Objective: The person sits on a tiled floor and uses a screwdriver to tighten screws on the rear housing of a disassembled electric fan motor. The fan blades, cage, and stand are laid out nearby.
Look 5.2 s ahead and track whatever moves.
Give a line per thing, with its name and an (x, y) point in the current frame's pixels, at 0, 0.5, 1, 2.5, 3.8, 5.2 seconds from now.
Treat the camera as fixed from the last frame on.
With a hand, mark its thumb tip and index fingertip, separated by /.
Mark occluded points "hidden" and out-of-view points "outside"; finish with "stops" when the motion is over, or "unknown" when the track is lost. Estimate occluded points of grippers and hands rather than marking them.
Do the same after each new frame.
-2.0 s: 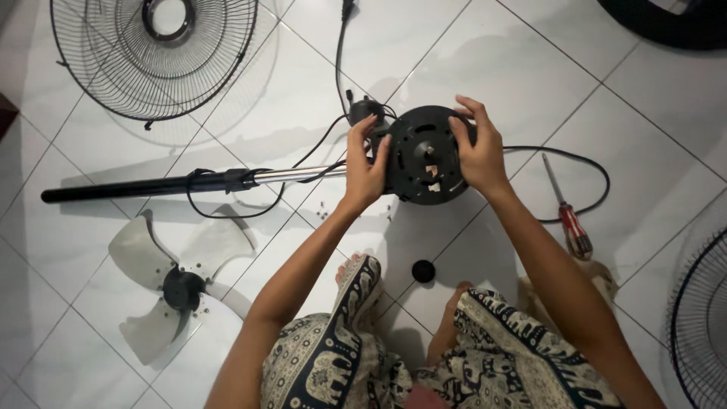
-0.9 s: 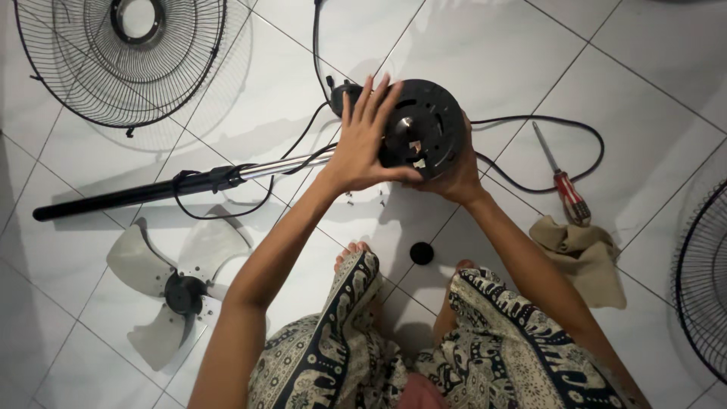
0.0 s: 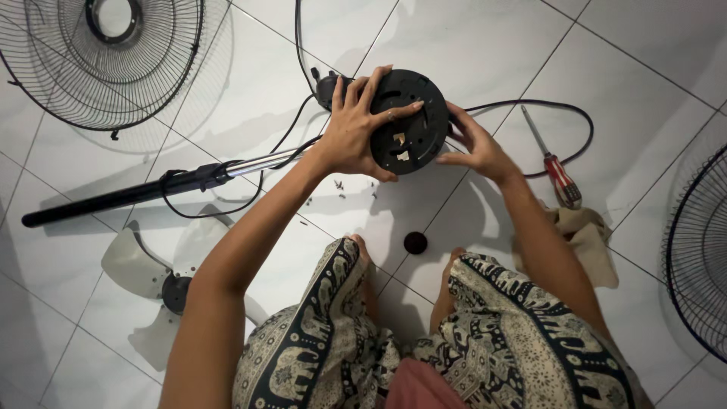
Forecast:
black fan motor housing on pole: (403, 122) (405, 121) (399, 121) (380, 121) stops
left hand: (389, 183)/(419, 108) (393, 183)/(419, 108) (390, 191)/(408, 99) (360, 162)/(333, 98) (353, 170)/(328, 98) (352, 161)/(336, 94)
right hand: (432, 166)/(437, 99) (423, 166)/(442, 95) (449, 125)/(446, 89) (400, 186)/(370, 85) (393, 176)/(360, 91) (424, 174)/(365, 101)

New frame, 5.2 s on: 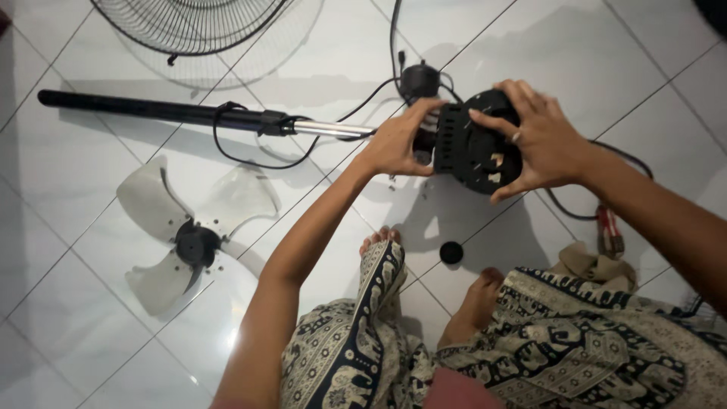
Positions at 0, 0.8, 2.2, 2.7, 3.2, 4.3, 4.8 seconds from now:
black fan motor housing on pole: (479, 141) (485, 158) (489, 161) (489, 162) (489, 159) (484, 157) (492, 151)
left hand: (434, 171)/(444, 103) (444, 194)/(444, 105) (447, 188)/(458, 109) (425, 206)/(448, 118) (459, 147)/(441, 137) (449, 147)/(436, 131) (453, 138)/(441, 126)
right hand: (499, 205)/(473, 119) (480, 124)/(474, 113) (480, 144)/(468, 116) (471, 144)/(471, 120) (471, 138)/(490, 115) (466, 135)/(469, 117) (461, 129)/(454, 114)

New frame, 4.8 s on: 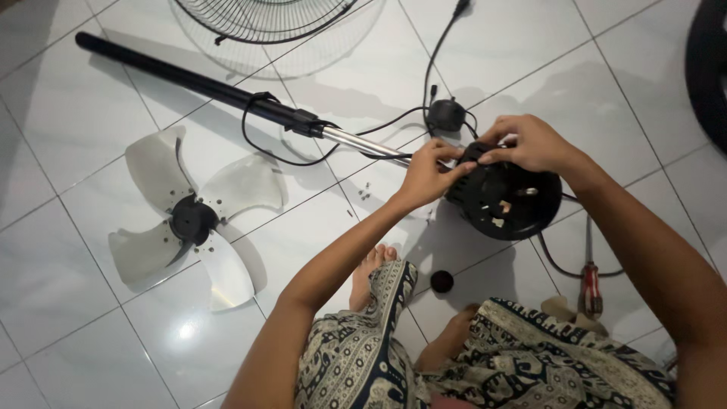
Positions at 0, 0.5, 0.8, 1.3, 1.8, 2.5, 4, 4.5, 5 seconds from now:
black fan motor housing on pole: (507, 189) (508, 188) (509, 192) (506, 193) (504, 197) (509, 190) (517, 205) (505, 206) (507, 193)
left hand: (474, 168)/(463, 154) (478, 166)/(470, 151) (474, 168)/(468, 149) (471, 166)/(467, 153) (471, 167)/(466, 156) (457, 184)/(449, 192) (472, 190)/(473, 160) (494, 213)/(512, 172) (402, 193)/(405, 183)
right hand: (483, 161)/(479, 146) (484, 158)/(484, 146) (486, 162)/(487, 145) (496, 172)/(497, 158) (495, 177)/(498, 162) (470, 232)/(489, 208) (519, 241)/(581, 221) (522, 233)/(541, 202) (505, 265)/(503, 275)

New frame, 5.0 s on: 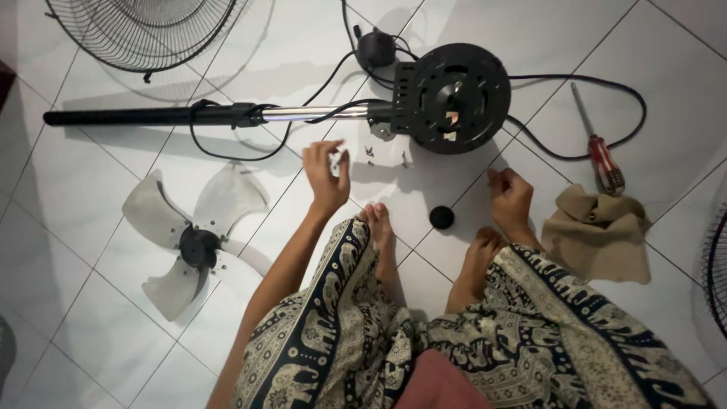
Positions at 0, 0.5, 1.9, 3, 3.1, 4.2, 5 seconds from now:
red-handled screwdriver: (596, 143) (589, 136) (588, 97) (525, 106) (523, 106) (436, 96) (345, 90)
small metal screw: hidden hidden (358, 133) (392, 110) (396, 113) (390, 123) hidden
left hand: (347, 150)/(343, 140) (372, 169)/(372, 159) (358, 135)/(343, 128) (375, 123)/(386, 107) (375, 127)/(391, 110) (388, 129)/(375, 94) (386, 127)/(377, 99)
right hand: (492, 168)/(496, 178) (579, 161)/(613, 148) (602, 151)/(610, 137) (568, 151)/(570, 130) (566, 151)/(569, 130) (488, 118)/(499, 79) (405, 103)/(405, 85)

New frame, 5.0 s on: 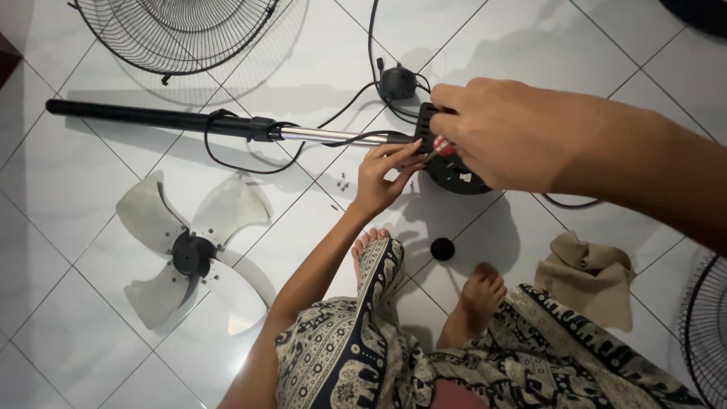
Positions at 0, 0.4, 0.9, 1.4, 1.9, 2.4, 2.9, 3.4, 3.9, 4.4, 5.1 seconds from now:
red-handled screwdriver: (444, 145) (434, 148) (431, 144) hidden hidden hidden (447, 164) (475, 153) (467, 159) (471, 158) (465, 156)
left hand: (422, 166)/(420, 139) (423, 167)/(421, 155) (424, 171)/(419, 165) (421, 179)/(418, 170) (406, 174)/(419, 165) (419, 177)/(411, 172) (430, 169)/(429, 156) (432, 165)/(436, 153) (436, 172)/(433, 147) (435, 164)/(433, 153) (439, 160)/(442, 152)
right hand: (467, 155)/(468, 138) (420, 154)/(414, 114) (404, 168)/(423, 119) (409, 170)/(435, 139) (426, 171)/(421, 154) (421, 214)/(404, 188) (423, 168)/(452, 150) (459, 153)/(505, 146) (454, 164)/(505, 162) (453, 154)/(495, 146) (442, 145)/(490, 153)

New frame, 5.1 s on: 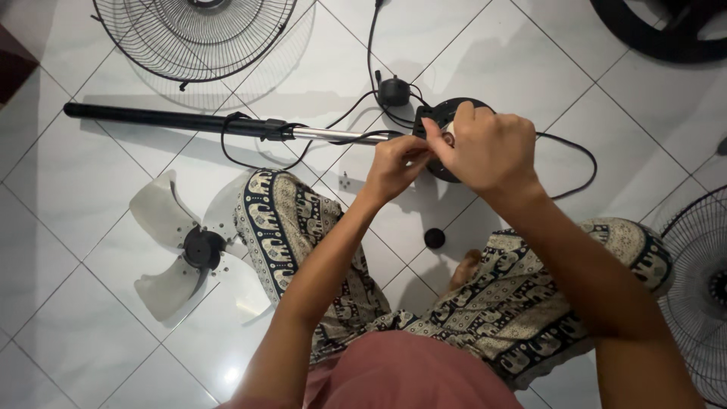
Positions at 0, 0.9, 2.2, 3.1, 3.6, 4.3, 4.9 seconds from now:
red-handled screwdriver: (448, 139) (429, 143) (429, 142) (422, 139) (435, 126) (428, 131) (514, 76)
left hand: (425, 155)/(428, 146) (423, 150)/(430, 144) (431, 144)/(425, 148) (419, 144)/(418, 145) (421, 153)/(432, 140) (413, 151)/(425, 137) (409, 170)/(403, 167)
right hand: (428, 129)/(469, 137) (445, 149)/(433, 123) (454, 153)/(437, 131) (425, 151)/(423, 124) (415, 128)/(450, 116) (427, 147)/(423, 113) (549, 57)/(566, 44)

